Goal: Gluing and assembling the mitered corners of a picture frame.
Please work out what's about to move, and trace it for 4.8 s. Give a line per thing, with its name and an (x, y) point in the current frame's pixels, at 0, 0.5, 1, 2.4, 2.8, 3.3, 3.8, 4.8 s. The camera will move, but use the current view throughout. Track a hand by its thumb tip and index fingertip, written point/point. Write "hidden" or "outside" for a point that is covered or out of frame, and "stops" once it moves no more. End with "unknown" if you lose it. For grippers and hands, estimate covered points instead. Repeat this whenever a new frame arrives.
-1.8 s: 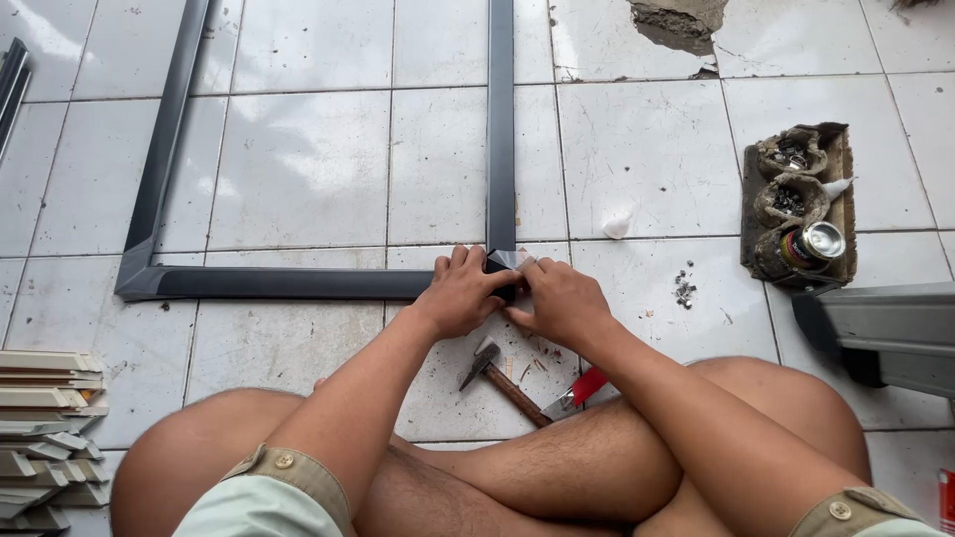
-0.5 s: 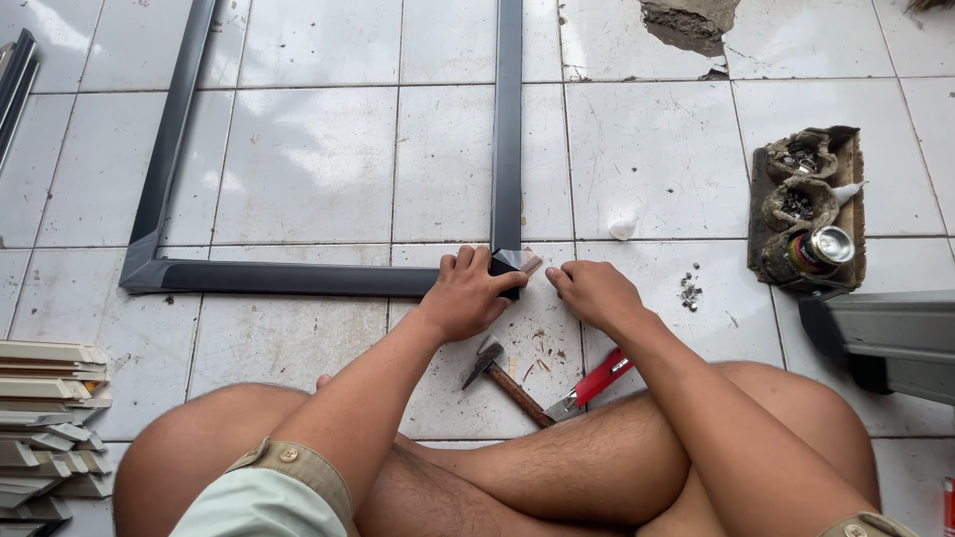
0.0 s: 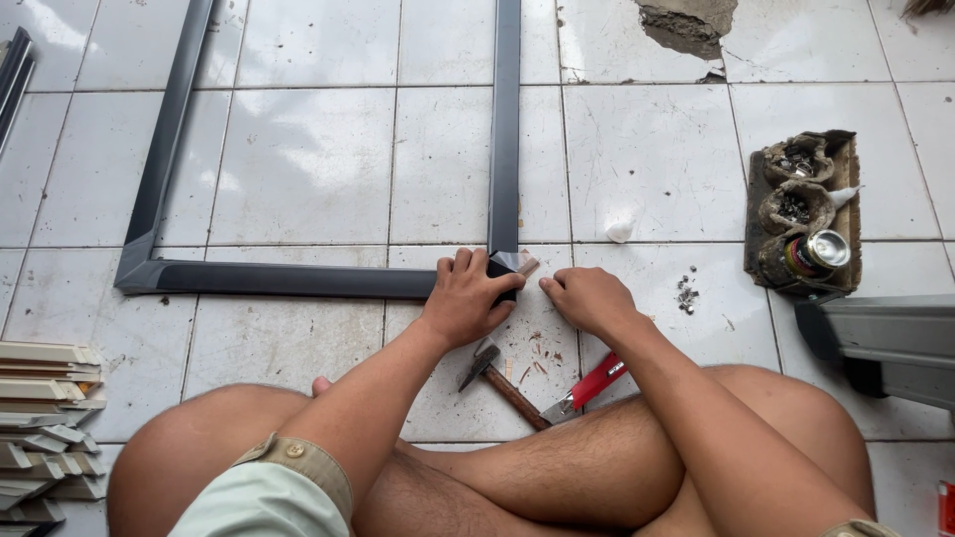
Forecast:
dark gray picture frame: (343, 282) (341, 283) (326, 285) (324, 268) (321, 258) (312, 254) (313, 260) (331, 277)
flat brown wooden strip: (527, 265) (527, 265) (527, 265) (527, 265) (527, 265) (508, 290) (489, 338) (489, 338)
left hand: (508, 304)/(518, 281) (518, 318)/(521, 268) (447, 204)/(434, 248) (416, 275)/(446, 248) (408, 268)/(434, 242) (403, 263)/(429, 236) (413, 267)/(441, 240) (382, 275)/(354, 286)
right hand: (551, 281)/(564, 306) (550, 279)/(566, 306) (559, 269)/(566, 291) (556, 286)/(545, 275) (554, 284)/(545, 264) (510, 303)/(530, 280) (543, 259)/(536, 257) (539, 230)/(516, 247)

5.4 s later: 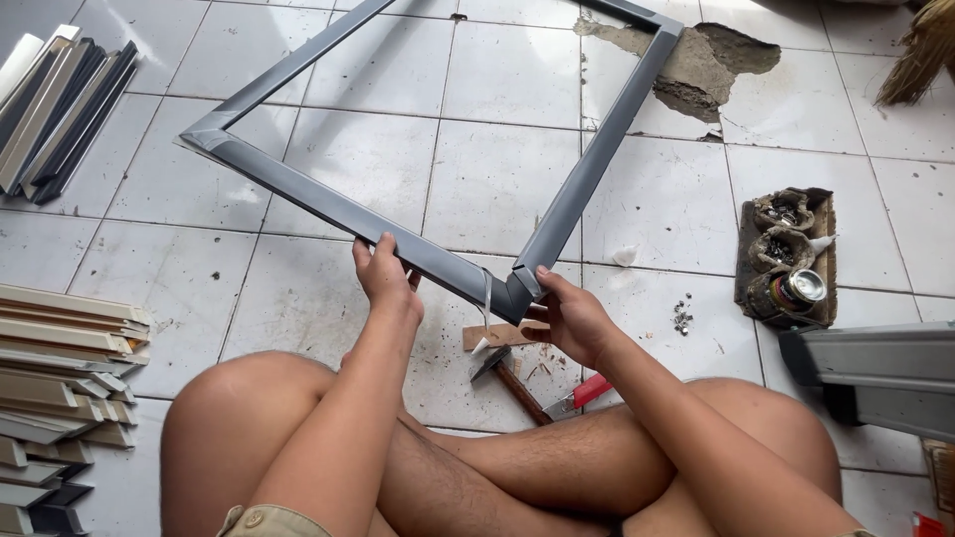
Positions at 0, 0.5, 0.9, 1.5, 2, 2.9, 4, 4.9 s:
dark gray picture frame: (343, 213) (346, 208) (341, 196) (333, 168) (310, 104) (370, 53) (414, 53) (449, 57)
left hand: (384, 230)/(363, 229) (385, 225)/(378, 223) (381, 223)/(393, 227) (374, 204)/(396, 207) (349, 153)/(402, 162) (426, 102)/(426, 98) (482, 159)/(446, 73) (491, 167)/(469, 77)
right hand: (543, 270)/(520, 284) (562, 216)/(542, 220) (551, 218)/(535, 224) (566, 196)/(548, 205) (612, 175)/(582, 182) (539, 241)/(553, 238) (490, 283)/(500, 283) (513, 280)/(521, 251)

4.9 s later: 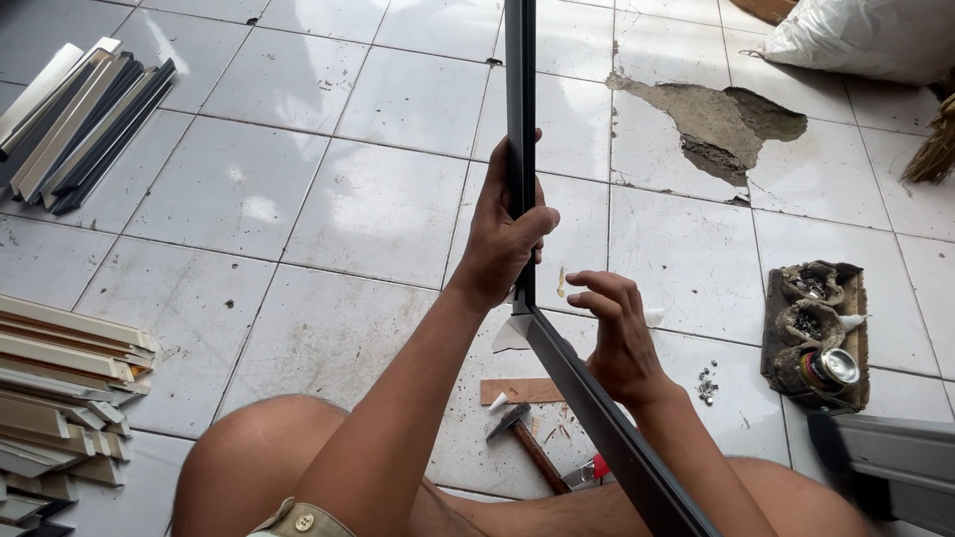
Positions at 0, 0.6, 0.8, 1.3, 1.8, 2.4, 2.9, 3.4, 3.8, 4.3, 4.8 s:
dark gray picture frame: (521, 112) (520, 107) (524, 108) (517, 104) (515, 102) (516, 103) (514, 103) (515, 102) (512, 101) (509, 100) (502, 101)
small white glue bottle: (654, 316) (651, 316) (635, 283) (600, 301) (595, 302) (594, 300) (592, 299) (593, 300) (652, 287) (673, 322) (669, 331)
right hand: (551, 326)/(569, 301) (644, 314)/(648, 311) (629, 273)/(619, 276) (591, 323)/(578, 314) (579, 326)/(570, 305) (574, 321)/(574, 318) (575, 319)/(575, 316) (578, 320)/(575, 317) (639, 289)/(632, 282) (663, 323)/(669, 311) (644, 316)/(674, 286)

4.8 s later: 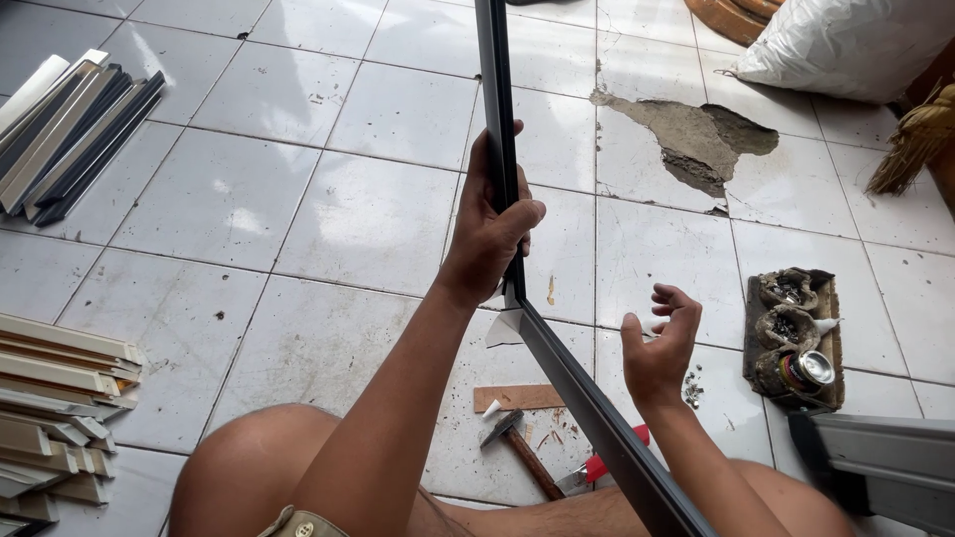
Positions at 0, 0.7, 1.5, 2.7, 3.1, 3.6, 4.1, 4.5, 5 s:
dark gray picture frame: (497, 104) (519, 107) (478, 117) (594, 153) (630, 162) (630, 172) (633, 174) (718, 182) (659, 181)
left hand: (536, 212)/(519, 123) (550, 213)/(533, 121) (544, 208)/(507, 151) (642, 226)/(608, 202) (658, 231)/(632, 213) (658, 232)/(632, 221) (640, 204)/(599, 213) (862, 62)/outside (552, 100)/outside
right hand: (631, 317)/(660, 287) (556, 375)/(546, 349) (642, 295)/(606, 330) (746, 231)/(705, 258) (748, 222)/(707, 248) (717, 219)/(695, 246) (699, 220)/(687, 252) (653, 227)/(650, 251) (570, 282)/(571, 228)

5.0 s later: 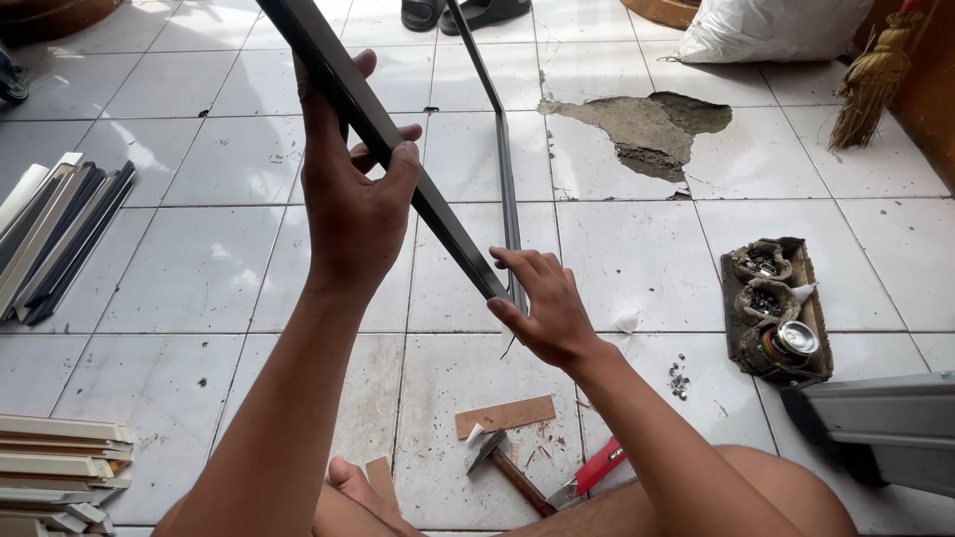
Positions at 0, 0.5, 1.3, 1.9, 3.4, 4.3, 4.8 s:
dark gray picture frame: (507, 201) (482, 232) (494, 229) stops
small white glue bottle: (628, 321) (628, 321) (544, 335) (527, 339) (528, 333) (532, 337) (537, 338)
left hand: (401, 154)/(333, 53) (295, 221)/(212, 139) (260, 245)/(185, 182) (266, 244)/(182, 178) (256, 248)/(178, 189) stops
right hand: (487, 301)/(492, 249) (623, 364)/(642, 316) (533, 348)/(535, 345) (516, 351)/(520, 346) (516, 343)/(519, 339) (522, 348)/(524, 346) (526, 352)/(530, 347)

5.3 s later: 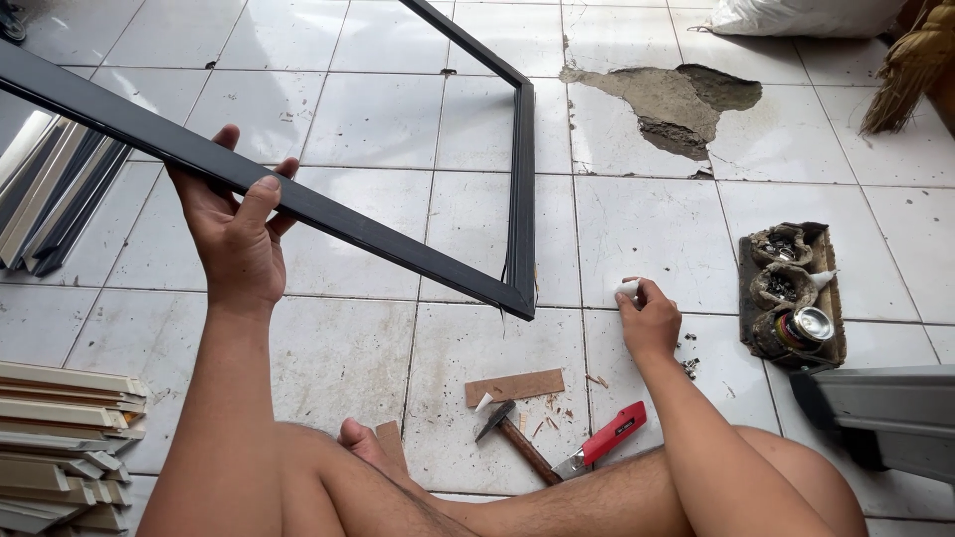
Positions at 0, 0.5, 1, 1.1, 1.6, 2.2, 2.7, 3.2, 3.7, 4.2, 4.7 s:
dark gray picture frame: (522, 194) (523, 188) (519, 193) (522, 194) (513, 196) (516, 190) (388, 217) (321, 217) (351, 212) (364, 229) (383, 226)
left hand: (271, 195)/(191, 130) (272, 190)/(191, 127) (276, 179)/(205, 138) (281, 181)/(210, 139) (283, 182)/(202, 133) (435, 175)/(325, 85) (402, 219)/(407, 245) (382, 219)/(378, 240) (392, 221)/(397, 236) (386, 241)/(402, 252) (368, 273)/(402, 266)
right hand: (622, 298)/(628, 287) (554, 333)/(532, 294) (558, 327)/(526, 289) (551, 321)/(520, 280) (583, 280)/(568, 316) (474, 229)/(487, 220) (598, 179)/(560, 186) (646, 170)/(615, 160) (643, 213)/(615, 207) (630, 236)/(606, 232) (613, 233)/(596, 230)

